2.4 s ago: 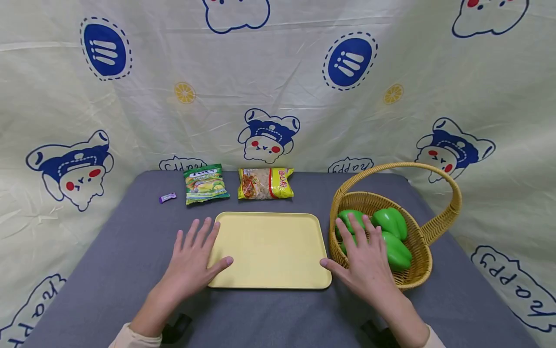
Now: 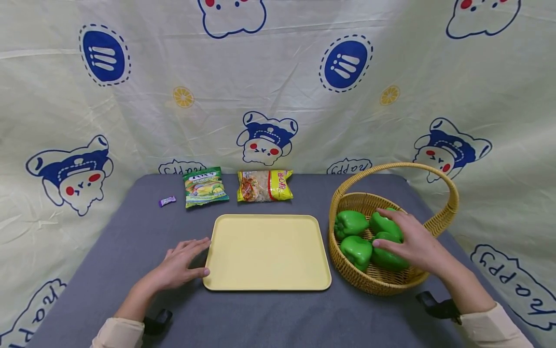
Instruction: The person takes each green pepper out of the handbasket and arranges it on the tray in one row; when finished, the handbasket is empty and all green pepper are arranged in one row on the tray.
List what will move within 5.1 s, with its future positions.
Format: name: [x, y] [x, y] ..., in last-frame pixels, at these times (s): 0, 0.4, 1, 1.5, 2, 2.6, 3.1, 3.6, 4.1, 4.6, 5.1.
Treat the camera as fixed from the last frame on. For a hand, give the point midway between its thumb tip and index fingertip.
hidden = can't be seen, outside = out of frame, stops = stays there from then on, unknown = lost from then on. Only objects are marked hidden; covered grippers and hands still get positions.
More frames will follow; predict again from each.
green bell pepper: [390, 252] [390, 252] [390, 252] [390, 252] [391, 252] [390, 253] [392, 257] [391, 250] [391, 244] [383, 241] [361, 238]
right hand: [382, 225] [384, 229] [386, 231] [386, 233] [387, 238] [387, 242] [387, 244] [391, 239] [394, 233] [386, 231] [369, 230]

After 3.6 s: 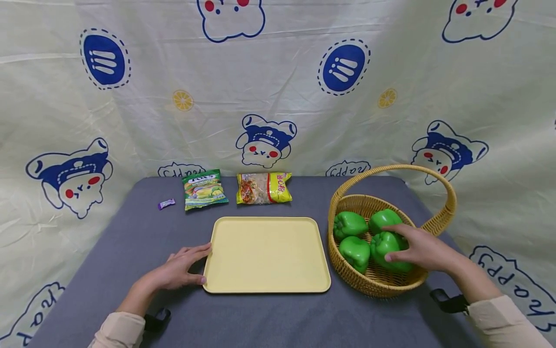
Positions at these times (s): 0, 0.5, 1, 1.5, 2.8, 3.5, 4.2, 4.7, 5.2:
green bell pepper: [390, 251] [390, 245] [381, 241] [359, 238] [292, 232] [265, 235] [246, 243] [237, 247] [232, 253]
right hand: [390, 241] [393, 234] [385, 233] [368, 231] [304, 230] [278, 233] [259, 240] [252, 244] [246, 250]

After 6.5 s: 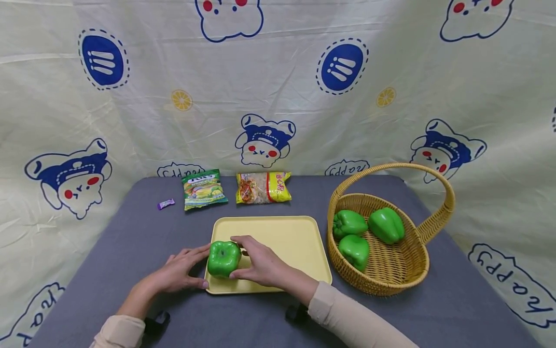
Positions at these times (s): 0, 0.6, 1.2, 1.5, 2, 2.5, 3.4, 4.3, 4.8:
right hand: [241, 255] [265, 246] [301, 239] [317, 235] [348, 220] [367, 206] [377, 200] [380, 208] [378, 212]

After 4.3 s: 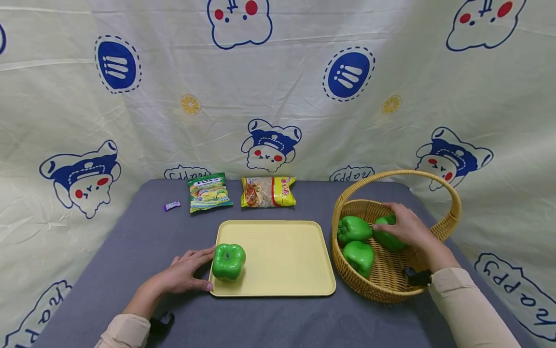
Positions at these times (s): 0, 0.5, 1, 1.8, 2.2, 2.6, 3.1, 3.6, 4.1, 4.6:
green bell pepper: [389, 233] [389, 233] [388, 236] [392, 238] [392, 234] [394, 229] [391, 227] [387, 230] [372, 235] [351, 239]
right hand: [385, 214] [383, 219] [381, 222] [383, 224] [387, 221] [391, 215] [393, 213] [390, 218] [377, 225] [359, 233]

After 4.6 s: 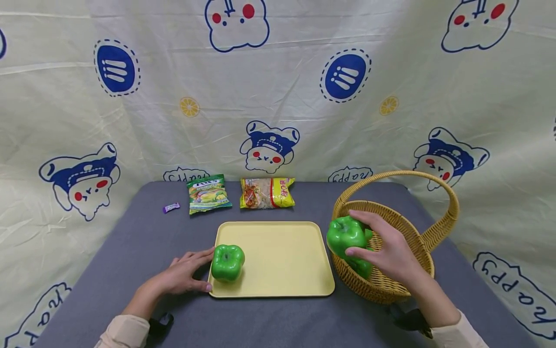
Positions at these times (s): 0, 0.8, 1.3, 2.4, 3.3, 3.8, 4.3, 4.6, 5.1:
green bell pepper: [347, 238] [315, 246] [299, 251] [270, 260] [260, 265] stops
right hand: [357, 232] [327, 242] [311, 248] [282, 256] [272, 261] [273, 261] [285, 254] [297, 247] [320, 239]

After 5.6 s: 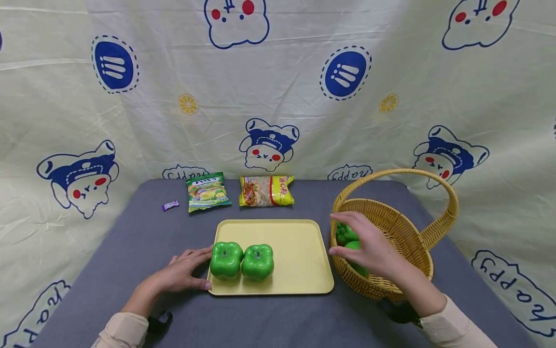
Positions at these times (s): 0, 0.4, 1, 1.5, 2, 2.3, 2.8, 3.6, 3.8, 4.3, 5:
green bell pepper: [356, 258] [356, 258] [356, 258] [356, 258] [356, 256] [357, 256] [359, 258] [362, 260] [362, 259] [364, 255] [368, 245]
right hand: [339, 233] [354, 235] [369, 243] [369, 250] [362, 255] [361, 256] [364, 255] [364, 255] [364, 254] [369, 248] [373, 238]

